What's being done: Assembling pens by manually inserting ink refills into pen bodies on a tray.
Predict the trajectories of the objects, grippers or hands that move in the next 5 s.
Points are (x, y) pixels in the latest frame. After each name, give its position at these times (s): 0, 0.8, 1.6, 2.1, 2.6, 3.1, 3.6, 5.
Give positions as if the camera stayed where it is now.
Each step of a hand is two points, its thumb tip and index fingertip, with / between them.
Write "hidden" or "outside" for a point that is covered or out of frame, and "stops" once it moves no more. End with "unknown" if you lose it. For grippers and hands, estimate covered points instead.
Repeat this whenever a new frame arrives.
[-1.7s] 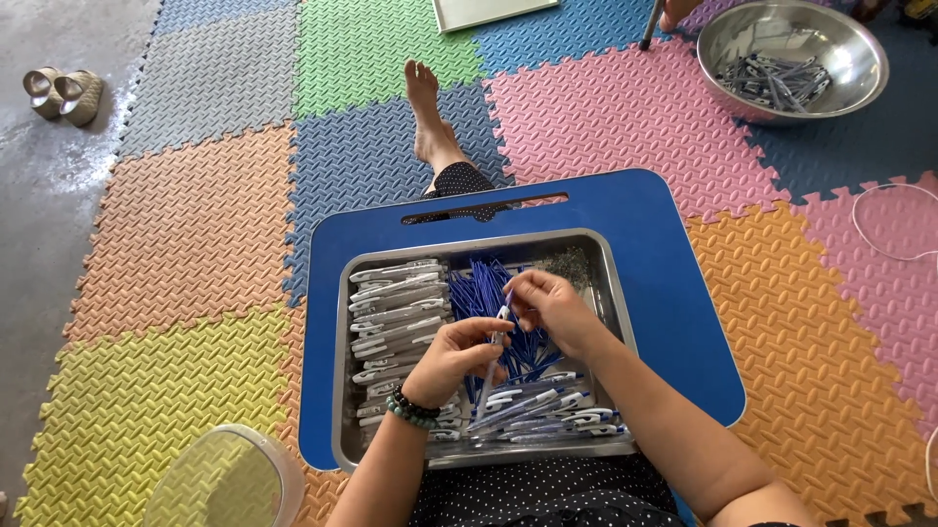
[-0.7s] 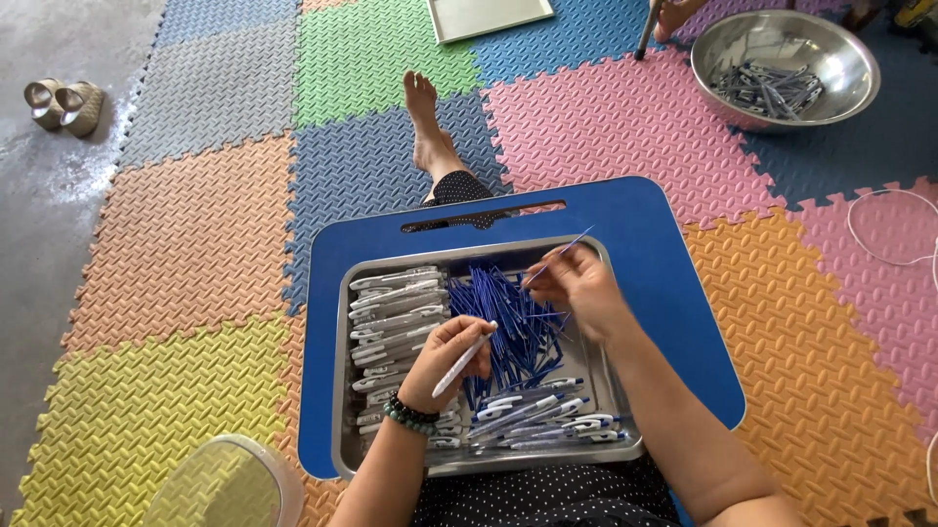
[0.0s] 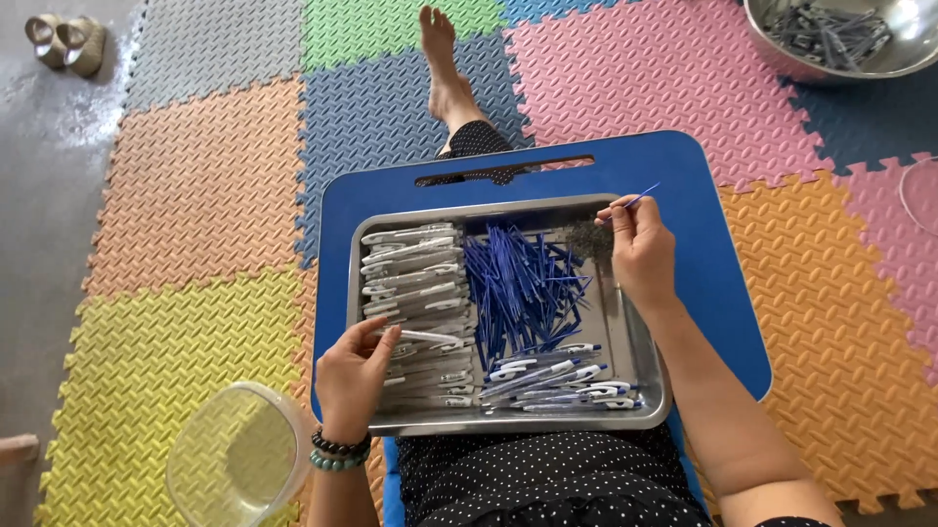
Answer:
blue ink refill: (627, 203) (631, 202) (556, 249) (547, 256) (543, 273) (539, 243) hidden hidden
white and clear pen body: hidden (542, 370) (512, 295) (509, 294) (508, 292) (491, 286) (516, 322) (506, 329)
left hand: (398, 332)/(387, 323) (545, 382)/(537, 383) (511, 289)/(503, 261) (505, 288)/(501, 256) (505, 288)/(496, 255) (486, 280)/(472, 242) (521, 316)/(523, 275) (504, 309)/(513, 272)
right hand: (619, 209)/(614, 211) (617, 211)/(617, 211) (519, 262)/(526, 258) (511, 274)/(518, 267) (509, 278)/(515, 273) (522, 274)/(540, 217) (519, 257)/(525, 276) (526, 253)/(526, 254)

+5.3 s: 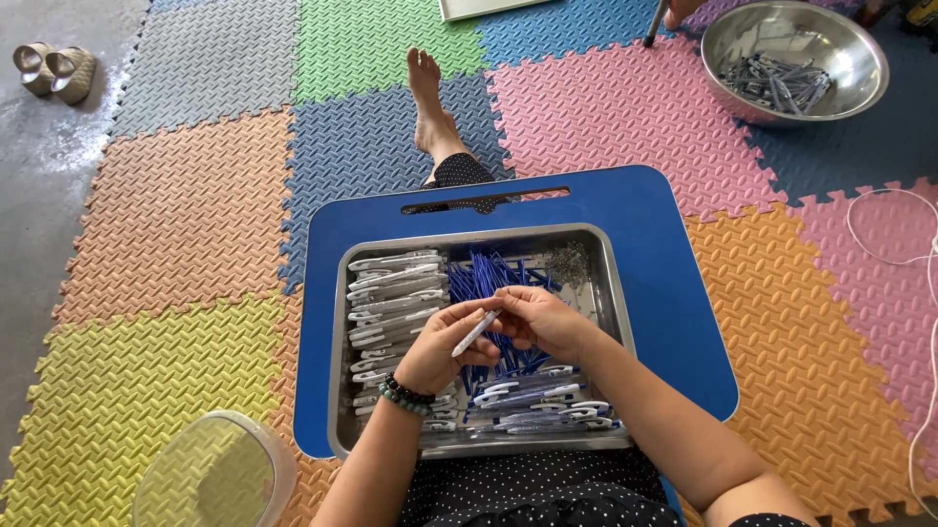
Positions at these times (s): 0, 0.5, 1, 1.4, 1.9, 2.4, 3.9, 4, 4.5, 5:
white and clear pen body: (476, 332) (468, 342) (472, 346) (477, 345) (468, 338) (465, 303) hidden hidden hidden hidden
blue ink refill: hidden (510, 288) (513, 283) (520, 274) (548, 253) (613, 227) (599, 230) (599, 230) (596, 232) (591, 234)
white and clear pen body: hidden hidden hidden hidden hidden hidden (551, 364) (545, 331) (472, 276) (497, 319)
left hand: (481, 315)/(498, 300) (476, 317)/(496, 305) (479, 321)/(497, 307) (479, 320)/(496, 307) (475, 314)/(493, 304) (455, 293)/(466, 288) (518, 369)/(525, 360) (514, 344)/(522, 337) (484, 308)/(468, 262) (507, 320)/(509, 299)
right hand: (498, 289)/(491, 310) (525, 266)/(517, 261) (532, 260)/(518, 264) (523, 268)/(510, 271) (553, 245)/(543, 247) (611, 223)/(603, 224) (595, 226)/(588, 230) (597, 228)/(588, 231) (591, 230)/(585, 232) (587, 231)/(578, 235)

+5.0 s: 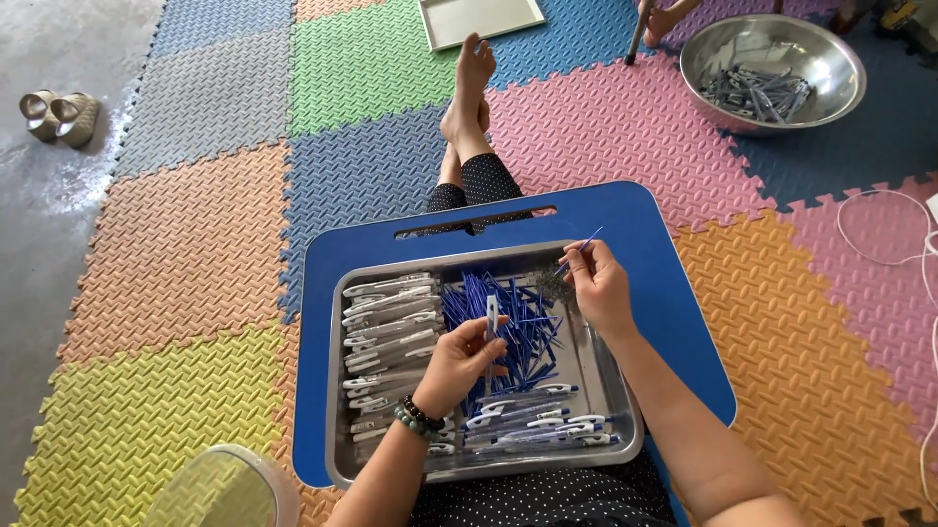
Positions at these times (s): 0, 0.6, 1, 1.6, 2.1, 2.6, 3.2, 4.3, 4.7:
blue ink refill: (579, 252) (510, 265) (511, 291) (510, 301) (509, 310) (514, 300) hidden hidden hidden
white and clear pen body: (491, 340) (481, 337) (482, 335) (476, 332) (477, 333) (465, 329) (496, 352) (446, 349) (447, 363)
blue ink refill: hidden hidden hidden hidden hidden hidden hidden (476, 317) (492, 301)
left hand: (501, 340)/(502, 319) (482, 328)/(477, 303) (483, 332)/(474, 301) (480, 329)/(468, 299) (482, 331)/(466, 302) (471, 323)/(458, 299) (505, 362)/(500, 325) (453, 325)/(467, 320) (458, 331)/(471, 324)
right hand: (575, 249)/(567, 253) (485, 283)/(490, 277) (483, 307)/(488, 303) (474, 316)/(483, 307) (475, 323)/(485, 316) (485, 307)/(485, 297) (489, 294)/(497, 310) (478, 314)/(464, 309) (496, 289)/(483, 288)

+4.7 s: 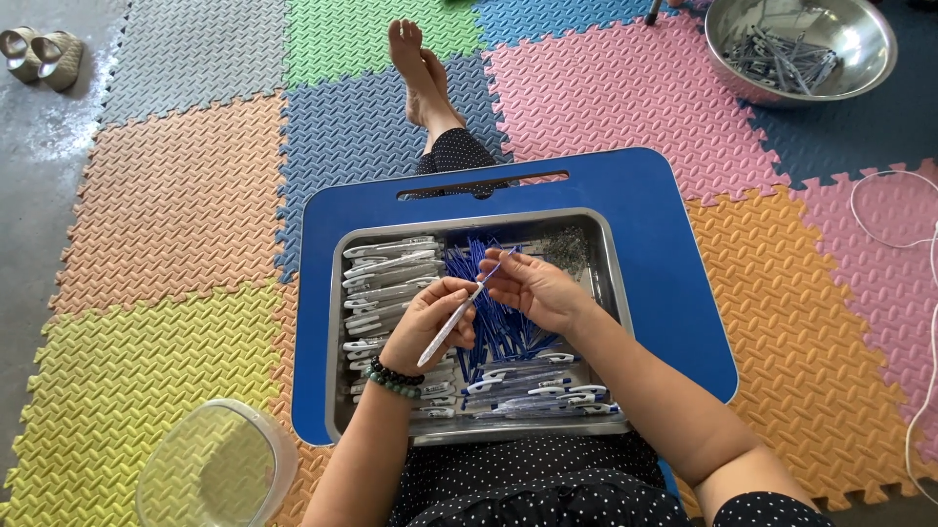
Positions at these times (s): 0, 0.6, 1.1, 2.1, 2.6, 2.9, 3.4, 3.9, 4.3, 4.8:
white and clear pen body: (450, 325) (409, 349) hidden hidden hidden hidden hidden hidden hidden hidden
blue ink refill: (498, 265) (596, 210) (594, 213) (572, 211) (534, 257) (524, 264) (525, 269) (519, 280) (530, 264) hidden
white and clear pen body: hidden hidden (487, 370) (503, 306) (478, 296) (479, 297) (485, 299) (483, 298) (475, 293) (498, 313)
left hand: (462, 294)/(475, 287) (412, 353)/(420, 345) (499, 373)/(503, 368) (504, 302)/(504, 278) (472, 283)/(479, 266) (473, 285)/(481, 264) (478, 291)/(484, 273) (476, 291)/(476, 273) (468, 285)/(468, 267) (497, 307)/(503, 287)
right hand: (503, 252)/(489, 251) (591, 209)/(588, 206) (593, 209)/(586, 212) (538, 219)/(541, 220) (494, 268)/(501, 263) (487, 278)/(493, 271) (485, 281)/(492, 274) (484, 283)/(487, 279) (492, 267)/(491, 257) (504, 251)/(506, 269)

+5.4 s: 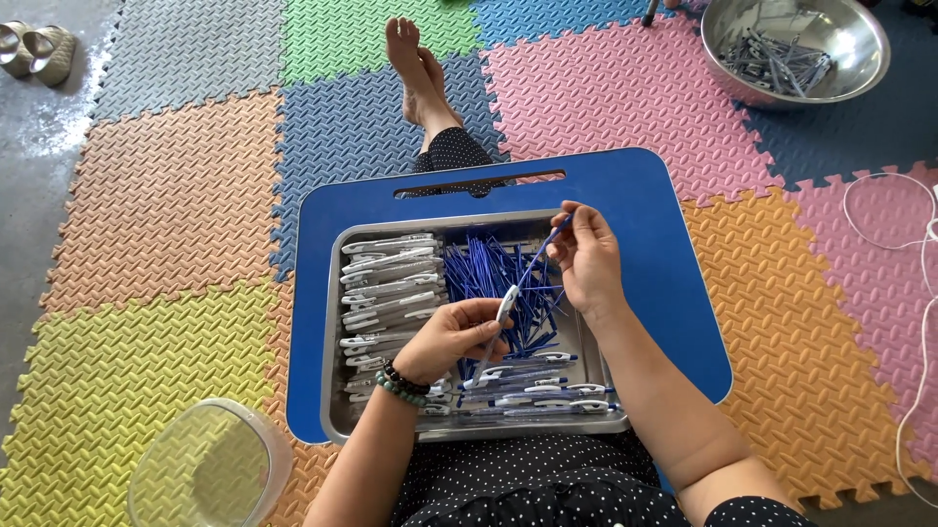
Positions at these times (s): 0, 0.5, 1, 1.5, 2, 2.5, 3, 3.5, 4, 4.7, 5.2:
white and clear pen body: (494, 334) (486, 317) (461, 314) (446, 315) (411, 355) hidden hidden hidden hidden hidden hidden
blue ink refill: (533, 262) (501, 247) (511, 260) (529, 248) (584, 211) (592, 207) (592, 209) (601, 206) (558, 224) (522, 269) (514, 290)
white and clear pen body: hidden hidden hidden hidden hidden hidden hidden (562, 386) (494, 307) (482, 298) (484, 298)
left hand: (498, 325)/(508, 305) (488, 308)/(491, 267) (471, 294)/(484, 288) (451, 287)/(458, 271) (403, 365)/(412, 361) (542, 398)/(542, 398) (574, 413)/(561, 408) (572, 421)/(570, 410) (490, 289)/(496, 268) (484, 296)/(475, 258) (486, 295)/(476, 261)
right hand: (581, 208)/(564, 207) (505, 251)/(495, 266) (510, 251)/(505, 265) (529, 240)/(522, 250) (576, 210)/(571, 218) (587, 205)/(579, 211) (586, 207)/(578, 215) (602, 206)/(591, 208) (533, 233)/(532, 229) (487, 281)/(494, 275) (480, 286)/(484, 282)

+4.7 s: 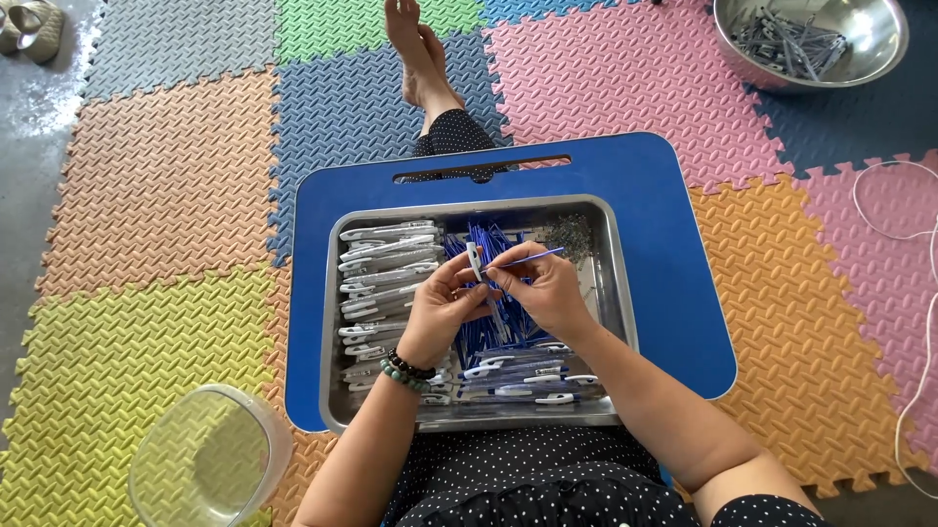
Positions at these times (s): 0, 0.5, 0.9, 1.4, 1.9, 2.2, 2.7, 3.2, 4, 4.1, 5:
blue ink refill: (525, 259) (517, 281) (539, 245) hidden hidden hidden hidden hidden hidden hidden hidden
white and clear pen body: (484, 288) (485, 288) (481, 286) (501, 312) (503, 336) (498, 347) (488, 339) (460, 318) (456, 282) (465, 279) (408, 327)
blue ink refill: hidden hidden hidden hidden (524, 260) (519, 263) (510, 269) (511, 257) (497, 294) (500, 290) (577, 203)
left hand: (486, 287)/(477, 247) (488, 285)/(477, 250) (479, 282)/(473, 246) (503, 311)/(505, 274) (507, 336)/(519, 298) (502, 349)/(519, 295) (496, 321)/(509, 281) (478, 288)/(489, 282) (469, 281)/(487, 281) (465, 285)/(482, 268) (390, 335)/(397, 319)
right hand: (488, 271)/(496, 265) (481, 276)/(486, 272) (505, 261)/(517, 225) (506, 242)/(503, 260) (539, 222)/(524, 228) (587, 200)/(571, 200) (519, 235)/(510, 250) (510, 256)/(500, 265) (490, 277)/(487, 282) (494, 272)/(491, 277) (567, 214)/(563, 212)

